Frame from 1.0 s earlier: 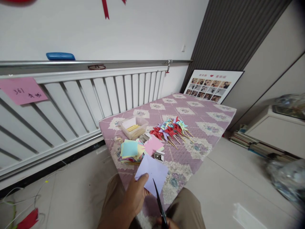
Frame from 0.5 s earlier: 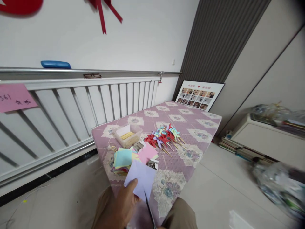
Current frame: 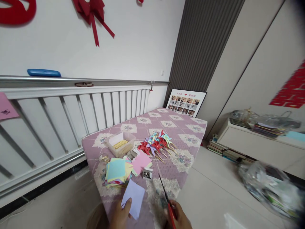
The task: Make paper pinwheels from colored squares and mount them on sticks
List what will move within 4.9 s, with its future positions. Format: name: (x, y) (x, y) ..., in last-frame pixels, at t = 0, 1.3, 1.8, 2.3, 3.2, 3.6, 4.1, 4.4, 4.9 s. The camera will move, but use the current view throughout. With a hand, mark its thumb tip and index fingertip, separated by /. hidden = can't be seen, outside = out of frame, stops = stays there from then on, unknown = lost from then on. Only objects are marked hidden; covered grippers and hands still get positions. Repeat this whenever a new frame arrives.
lavender paper square: (133, 198) (131, 197) (130, 198) (130, 199) (136, 204) (136, 209) (135, 210) (135, 210) (135, 213)
red-handled scissors: (168, 202) (161, 180) stops
right hand: (165, 203)/(166, 199) (145, 204)/(145, 200) (139, 213)/(139, 204) (140, 211)/(139, 204) (144, 211)/(143, 201) (144, 213)/(144, 201) (143, 213)/(143, 203) (143, 216)/(142, 206) (141, 227)/(137, 221)

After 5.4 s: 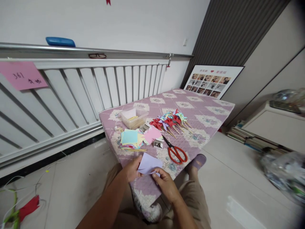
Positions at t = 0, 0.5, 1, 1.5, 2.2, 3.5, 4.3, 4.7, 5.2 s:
lavender paper square: (150, 165) (150, 164) (149, 164) (150, 164) (149, 165) (150, 168) (152, 182) stops
right hand: (152, 173)/(152, 175) (151, 172)/(150, 175) (152, 170)/(152, 176) (153, 169)/(152, 175) (153, 169)/(153, 175) (158, 168)/(158, 168) (153, 181)/(151, 180) stops

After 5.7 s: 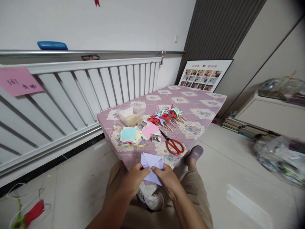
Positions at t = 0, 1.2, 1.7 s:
right hand: (152, 167)/(150, 165) (163, 176)/(163, 160) (161, 184)/(155, 179)

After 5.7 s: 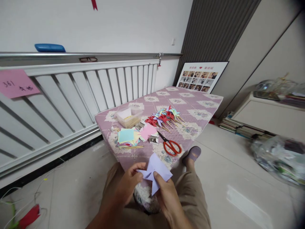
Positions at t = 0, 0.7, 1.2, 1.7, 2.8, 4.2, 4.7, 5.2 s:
lavender paper square: (154, 172) (153, 172) (148, 169) (149, 171) (151, 170) (151, 171) (152, 175) (152, 175)
left hand: (145, 174)/(147, 167) (151, 169)/(150, 170) (146, 166)/(144, 167) (147, 168)/(146, 168) (150, 170)/(150, 170) (150, 171)/(149, 171) (148, 174)/(147, 176) (148, 175)/(146, 178)
right hand: (154, 171)/(153, 167) (153, 171)/(152, 168) (164, 169)/(163, 166) (156, 181)/(152, 175) (154, 174)/(156, 182) (153, 172)/(158, 182) (155, 171)/(153, 171) (151, 174)/(149, 172)

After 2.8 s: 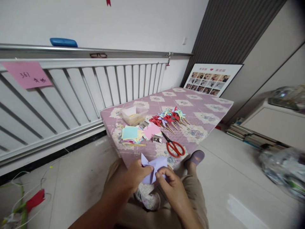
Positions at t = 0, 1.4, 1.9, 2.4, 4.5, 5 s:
left hand: (153, 168)/(153, 169) (152, 169)/(152, 169) (151, 172)/(150, 174) (151, 173)/(148, 175) (151, 169)/(150, 168) (152, 171)/(153, 170)
right hand: (157, 173)/(159, 180) (156, 171)/(160, 180) (158, 169)/(156, 169) (154, 172)/(151, 170) (162, 179)/(156, 177) (159, 178)/(157, 181)

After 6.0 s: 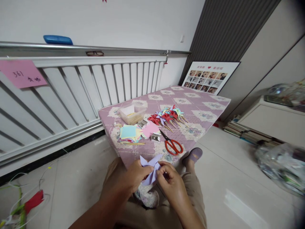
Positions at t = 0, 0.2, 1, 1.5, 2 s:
lavender paper square: (152, 168) (152, 167) (152, 168) (148, 163) (142, 148)
right hand: (158, 170)/(160, 177) (158, 171)/(160, 177) (158, 171)/(160, 178) (159, 164)/(160, 169) (159, 156)/(159, 160)

